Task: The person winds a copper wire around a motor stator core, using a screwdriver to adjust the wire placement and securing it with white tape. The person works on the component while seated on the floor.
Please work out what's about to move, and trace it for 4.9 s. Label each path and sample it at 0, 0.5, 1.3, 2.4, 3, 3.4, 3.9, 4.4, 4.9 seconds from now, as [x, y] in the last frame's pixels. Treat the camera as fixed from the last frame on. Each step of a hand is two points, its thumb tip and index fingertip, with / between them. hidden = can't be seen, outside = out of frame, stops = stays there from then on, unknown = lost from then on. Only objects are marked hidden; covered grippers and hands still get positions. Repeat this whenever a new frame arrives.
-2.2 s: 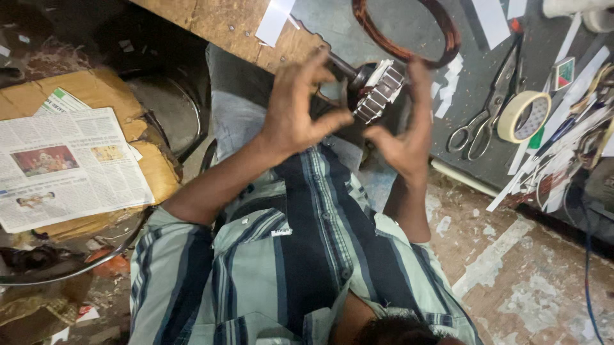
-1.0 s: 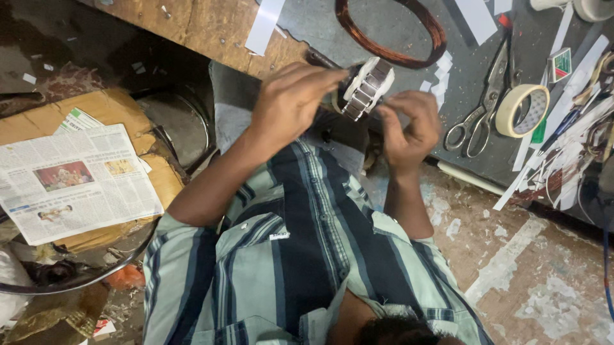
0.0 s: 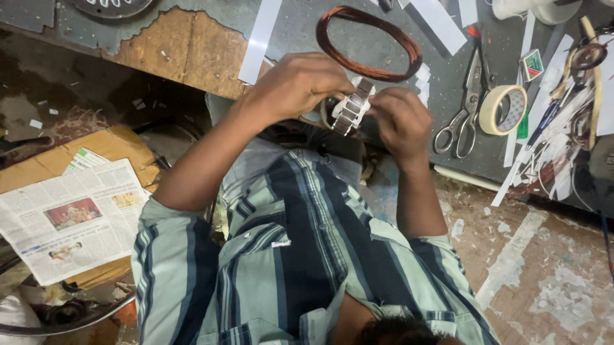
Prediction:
motor stator core with shaft: [352, 105] [353, 107] [353, 105] [338, 103] [358, 102] stops
copper wire coil: [368, 44] [368, 44] [368, 44] [383, 51] [382, 39] [390, 51] [436, 49] [405, 77] [388, 99]
left hand: [346, 97]/[352, 87] [347, 95]/[350, 86] [341, 107]/[342, 86] [387, 33]/[388, 18] [370, 53]/outside [315, 76]/[328, 15] [350, 112]/[357, 48] [339, 118]/[352, 107] [316, 110]/[327, 106]
right hand: [373, 105]/[378, 100] [380, 102]/[377, 99] [357, 115]/[380, 97] [312, 129]/[354, 77] [418, 14]/outside [461, 9]/outside [490, 30]/[498, 23] [374, 137]/[384, 117] [360, 124]/[367, 129]

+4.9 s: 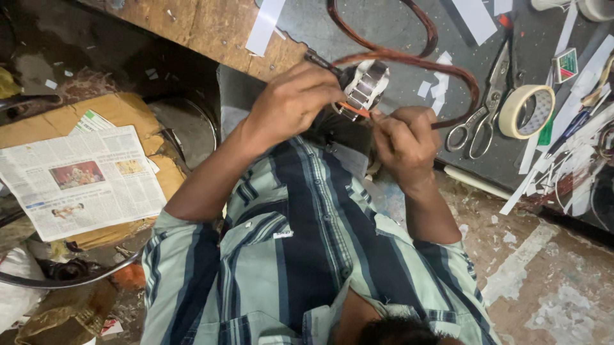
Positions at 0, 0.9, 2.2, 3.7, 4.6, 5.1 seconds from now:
motor stator core with shaft: [364, 89] [371, 101] [364, 89] stops
copper wire coil: [408, 88] [415, 100] [395, 91] [385, 116] [434, 141] [459, 135]
left hand: [330, 96]/[341, 92] [351, 92]/[358, 79] [360, 66]/[361, 56] [354, 113]/[366, 65] [430, 126]/[456, 81] [454, 136]/[424, 120]
right hand: [375, 114]/[382, 119] [428, 127]/[450, 119] [397, 91]/[398, 83] [370, 143]/[389, 90] [420, 145]/[430, 135] [486, 154]/[464, 148]

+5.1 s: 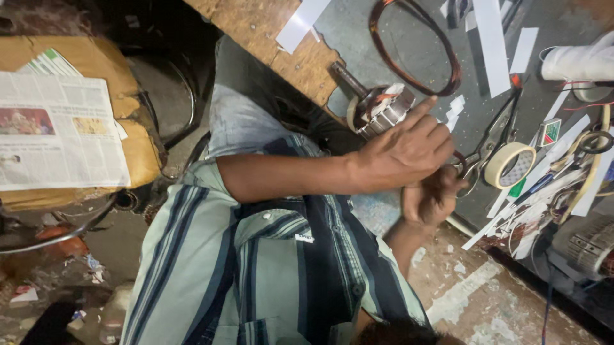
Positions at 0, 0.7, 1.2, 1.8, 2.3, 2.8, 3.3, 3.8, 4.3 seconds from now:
motor stator core with shaft: [384, 108] [384, 108] [384, 108] [411, 102] [395, 106] [396, 106] [396, 106] [382, 96] [395, 102]
copper wire coil: [451, 165] hidden hidden [403, 131] [393, 130] [391, 134] [395, 134] [429, 144] [434, 131]
left hand: [451, 165]/[428, 144] [457, 155]/[455, 124] [431, 145]/[432, 123] [425, 79]/[432, 69] [409, 84]/[417, 71] [386, 71]/[413, 66] [380, 52]/[408, 53] [416, 130]/[441, 117] [388, 98]/[401, 77]
right hand: [472, 186]/[454, 177] [464, 164]/[448, 150] [445, 156]/[439, 150] [432, 147]/[430, 139] [421, 149]/[420, 142] [416, 151]/[415, 145] [419, 148]/[415, 142] [520, 162]/[521, 156] [496, 167]/[494, 158]

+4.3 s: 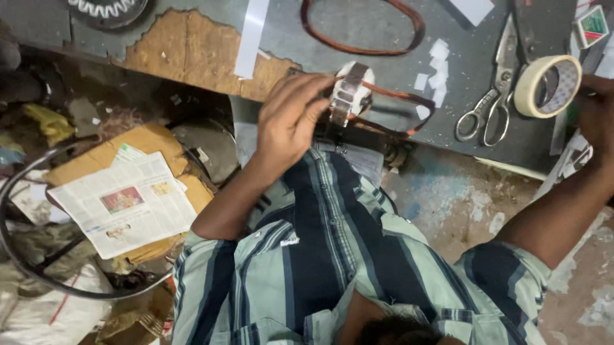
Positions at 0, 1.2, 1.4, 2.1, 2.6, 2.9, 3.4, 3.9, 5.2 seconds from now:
motor stator core with shaft: [350, 93] [344, 87] [346, 86] [349, 89] [350, 94] [349, 96] [328, 79] [334, 81] [355, 90]
copper wire coil: [389, 109] [382, 100] [386, 98] [391, 97] [373, 107] [388, 114] [396, 111] [390, 121] [366, 134]
green-handled screwdriver: hidden [364, 117] [364, 116] [367, 115] [375, 95] [428, 105] [579, 109] stops
left hand: [325, 98]/[326, 75] [341, 117]/[312, 94] [342, 116]/[312, 91] [345, 117]/[316, 78] [348, 119]/[316, 58] [348, 121]/[339, 67] [374, 103]/[391, 73] [380, 107]/[394, 91] [337, 136]/[347, 128]
right hand: [570, 92]/[563, 80] [392, 136]/[374, 117] [394, 133]/[373, 114] [404, 139]/[373, 112] [391, 115]/[375, 94] [434, 120]/[428, 100] [451, 112]/[467, 93] [409, 116]/[402, 104] [362, 116]/[366, 108]

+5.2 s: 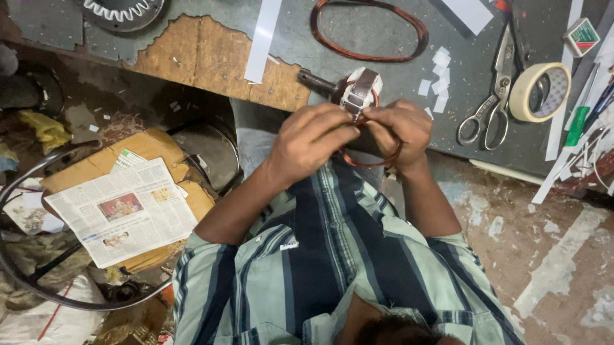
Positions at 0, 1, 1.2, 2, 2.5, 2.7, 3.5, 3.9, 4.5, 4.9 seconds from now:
copper wire coil: [369, 137] [357, 133] [355, 125] [377, 105] [376, 96] [375, 91] [374, 93] [370, 105] stops
small white insulation paper piece: hidden hidden hidden hidden hidden hidden hidden hidden [396, 135] [368, 149]
left hand: [341, 139]/[350, 132] [344, 121]/[346, 113] [339, 112]/[340, 105] [341, 103]/[368, 79] [350, 91]/[360, 80] [350, 84]/[358, 74] [352, 80]/[355, 70] [346, 78]/[349, 68] [327, 150]/[327, 148] [363, 155]/[368, 136]
right hand: [365, 120]/[369, 111] [359, 127]/[369, 119] [361, 122]/[372, 119] [376, 102]/[375, 88] [380, 105]/[384, 95] [382, 99]/[385, 92] [381, 96]/[380, 84] [379, 102]/[374, 84] [389, 149]/[402, 142] [374, 153]/[380, 144]

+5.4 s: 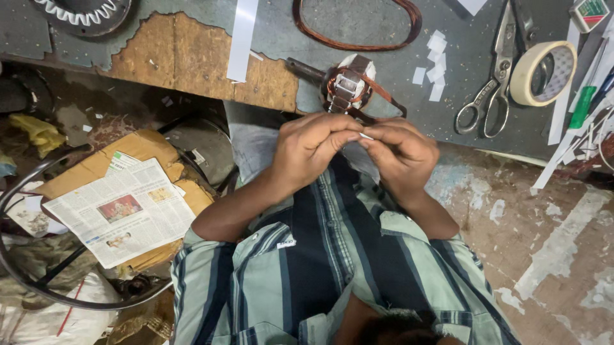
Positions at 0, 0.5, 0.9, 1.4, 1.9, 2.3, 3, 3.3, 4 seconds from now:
motor stator core with shaft: [347, 84] [347, 90] [350, 91] [352, 91] [350, 93] stops
copper wire coil: [374, 98] [374, 98] [374, 98] [374, 98] [374, 98] [374, 98] [374, 98] [365, 106] [375, 110]
small white insulation paper piece: [366, 136] [365, 83] [362, 89] [362, 87] [357, 85] [362, 87] hidden hidden hidden
left hand: [354, 136]/[354, 124] [334, 80]/[336, 67] [336, 85]/[338, 73] [336, 85]/[339, 73] [336, 85]/[340, 72] [337, 87]/[342, 73] [326, 88]/[354, 79] [347, 116]/[350, 67] [333, 138]/[319, 100]
right hand: [361, 139]/[370, 130] [373, 88]/[377, 80] [371, 92]/[376, 88] [371, 88]/[379, 84] [366, 87]/[375, 81] [373, 90]/[375, 82] [372, 92]/[374, 77] [375, 94]/[373, 81] [398, 137]/[424, 105]

